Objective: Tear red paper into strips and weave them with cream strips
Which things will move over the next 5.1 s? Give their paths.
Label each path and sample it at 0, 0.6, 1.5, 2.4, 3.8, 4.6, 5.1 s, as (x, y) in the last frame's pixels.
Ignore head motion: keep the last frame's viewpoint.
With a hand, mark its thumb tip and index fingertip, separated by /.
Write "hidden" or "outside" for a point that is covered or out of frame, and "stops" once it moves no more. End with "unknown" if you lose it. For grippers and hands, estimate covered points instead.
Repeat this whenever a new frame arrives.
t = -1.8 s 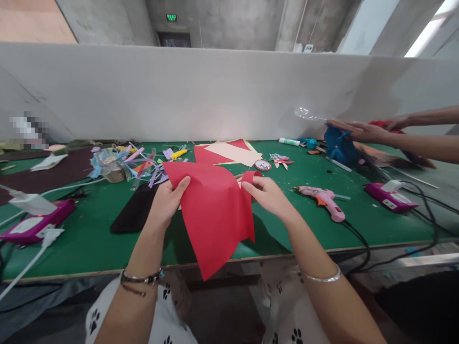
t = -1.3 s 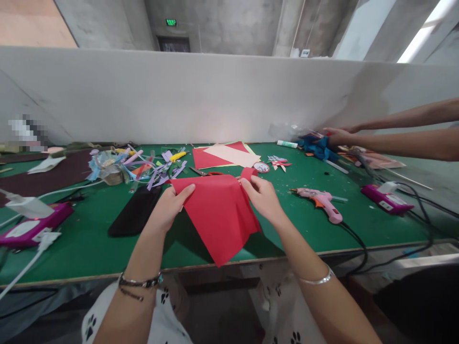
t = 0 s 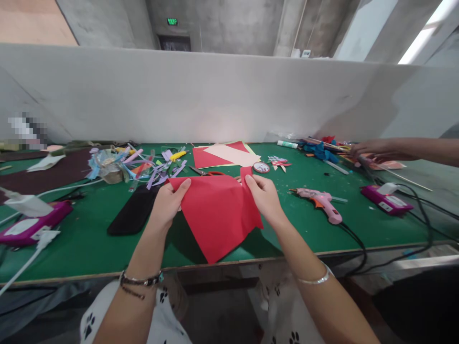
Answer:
red paper sheet: (215, 212) (217, 205) (208, 199) (211, 202) (207, 198) (202, 193) (158, 170)
long red paper strip: (250, 194) (247, 191) (242, 187) (247, 190) (246, 187) (256, 178) (230, 181)
left hand: (194, 180)/(193, 189) (200, 183)/(201, 184) (198, 181)/(200, 180) (191, 178)/(192, 180) (192, 178)/(196, 182) (192, 182)/(191, 187) (139, 164)/(147, 165)

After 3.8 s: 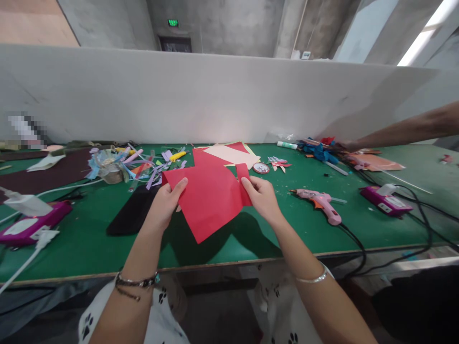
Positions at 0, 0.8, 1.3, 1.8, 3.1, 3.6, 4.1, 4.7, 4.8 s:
red paper sheet: (206, 199) (201, 193) (157, 171) (168, 176) hidden (223, 142) (222, 156) stops
long red paper strip: (245, 187) (255, 179) (230, 181) (225, 220) (233, 217) (233, 216) (230, 218) (228, 222) (233, 221)
left hand: (191, 179)/(195, 183) (192, 182)/(190, 187) (138, 165)/(146, 165) (145, 164)/(153, 164) (221, 220)/(223, 218) (219, 219)/(221, 220) (214, 221)/(217, 224) (217, 223)/(219, 224) (218, 223)/(221, 223)
right hand: (242, 179)/(248, 193) (254, 172)/(262, 189) (234, 196)/(228, 204) (263, 195)/(255, 201) unknown

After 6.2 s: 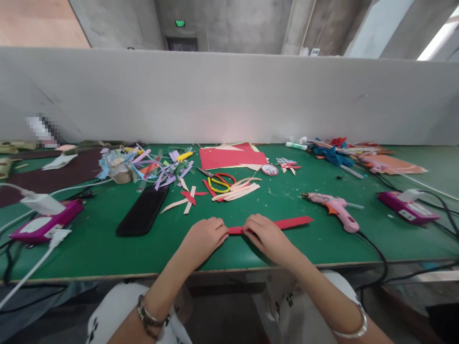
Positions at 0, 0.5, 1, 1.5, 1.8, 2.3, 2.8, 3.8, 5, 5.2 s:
red paper sheet: (232, 158) (232, 158) (232, 158) (232, 158) (232, 158) (232, 158) (232, 158) (236, 158) (244, 188) (254, 207)
long red paper strip: (242, 230) (242, 230) (245, 230) (248, 229) (248, 230) (249, 232) (244, 226) (242, 226) (330, 241) (330, 241)
cream paper sheet: (229, 148) (229, 148) (229, 148) (229, 148) (229, 148) (229, 148) (229, 148) (236, 163) (217, 207) (224, 222)
left hand: (225, 234)/(224, 236) (224, 235)/(222, 237) (219, 238)/(220, 240) (219, 238)/(219, 243) (219, 237)/(220, 241) (221, 239)/(221, 242) (212, 230)/(216, 235) (215, 232)/(217, 238) (195, 192)/(196, 185) (203, 195)/(204, 188)
right hand: (243, 232)/(243, 235) (243, 231)/(243, 237) (246, 230)/(247, 236) (238, 241)/(236, 239) (238, 235)/(238, 239) (237, 238)/(238, 243) (256, 168)/(252, 158) (248, 169)/(252, 166) (259, 214)/(253, 223) (267, 212)/(257, 216)

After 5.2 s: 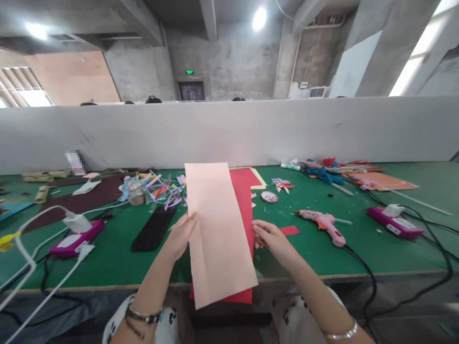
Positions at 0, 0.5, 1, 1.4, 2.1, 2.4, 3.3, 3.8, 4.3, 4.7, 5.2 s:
red paper sheet: (241, 220) (253, 214) (223, 241) (229, 250) (225, 234) (202, 184) (221, 184) stops
long red paper strip: (283, 232) (283, 232) (283, 232) (283, 232) (283, 232) (283, 232) (251, 244) (244, 244) (245, 247) (239, 243) (233, 245)
cream paper sheet: (219, 232) (215, 239) (207, 256) (200, 272) (197, 270) (202, 191) hidden hidden hidden hidden hidden
left hand: (203, 211)/(204, 206) (206, 218)/(209, 215) unknown
right hand: (252, 224)/(248, 230) (260, 204)/(263, 212) (253, 234)/(232, 228) (249, 240)/(228, 235) (246, 232)/(241, 235) (255, 235)/(250, 236) (245, 248)/(242, 241) (246, 245)/(240, 243) (249, 249)/(248, 253) (232, 261)/(230, 257) (226, 261)/(226, 262)

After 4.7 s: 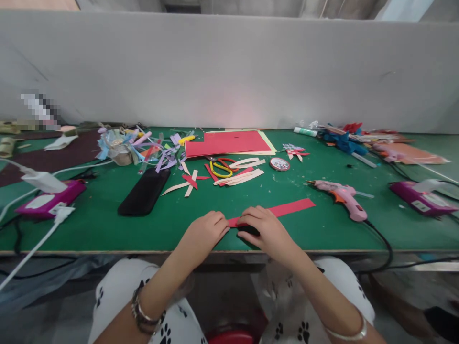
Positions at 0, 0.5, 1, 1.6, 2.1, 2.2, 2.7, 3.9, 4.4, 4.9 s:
long red paper strip: (251, 218) (241, 218) (238, 218) (238, 214) (238, 211) (239, 212) (238, 214) (241, 225) stops
left hand: (228, 227)/(226, 230) (218, 230)/(218, 236) (212, 227)/(212, 238) (212, 227)/(205, 237) (210, 226)/(203, 237) (209, 226)/(202, 237) (205, 227)/(203, 229) (235, 234)/(234, 229) (228, 229)/(223, 237) (227, 229)/(221, 235)
right hand: (237, 231)/(235, 226) (230, 231)/(229, 231) (227, 228)/(231, 233) (227, 220)/(235, 227) (228, 219)/(236, 227) (228, 220)/(236, 228) (229, 220)/(236, 228) (238, 229)/(241, 236) (251, 226)/(256, 236) (248, 223)/(257, 236)

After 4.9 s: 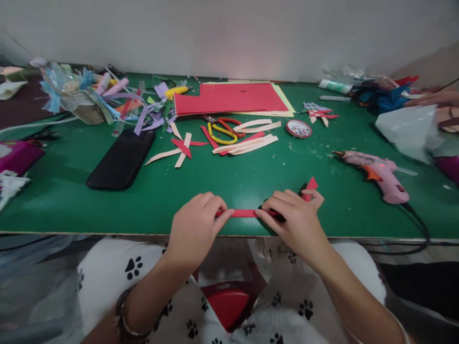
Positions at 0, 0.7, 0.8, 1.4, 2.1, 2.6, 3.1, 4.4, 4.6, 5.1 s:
long red paper strip: (246, 213) (245, 214) (245, 213) (242, 213) (252, 215) (255, 215) (267, 213) (263, 219) (263, 219) (252, 218)
left hand: (230, 210)/(221, 216) (227, 209)/(218, 216) (222, 209)/(213, 216) (206, 213)/(199, 216) (214, 216)/(203, 225) (193, 214)/(195, 216) (237, 242)/(243, 218) (252, 218)/(241, 223) (254, 218)/(241, 223) (254, 219)/(249, 221)
right hand: (258, 205)/(266, 219) (257, 205)/(265, 218) (256, 206)/(265, 218) (258, 207)/(267, 218) (240, 212)/(247, 219) (240, 213)/(247, 219) (251, 213)/(254, 217) (277, 219)/(279, 223) (275, 219)/(280, 222) (261, 218)/(264, 221)

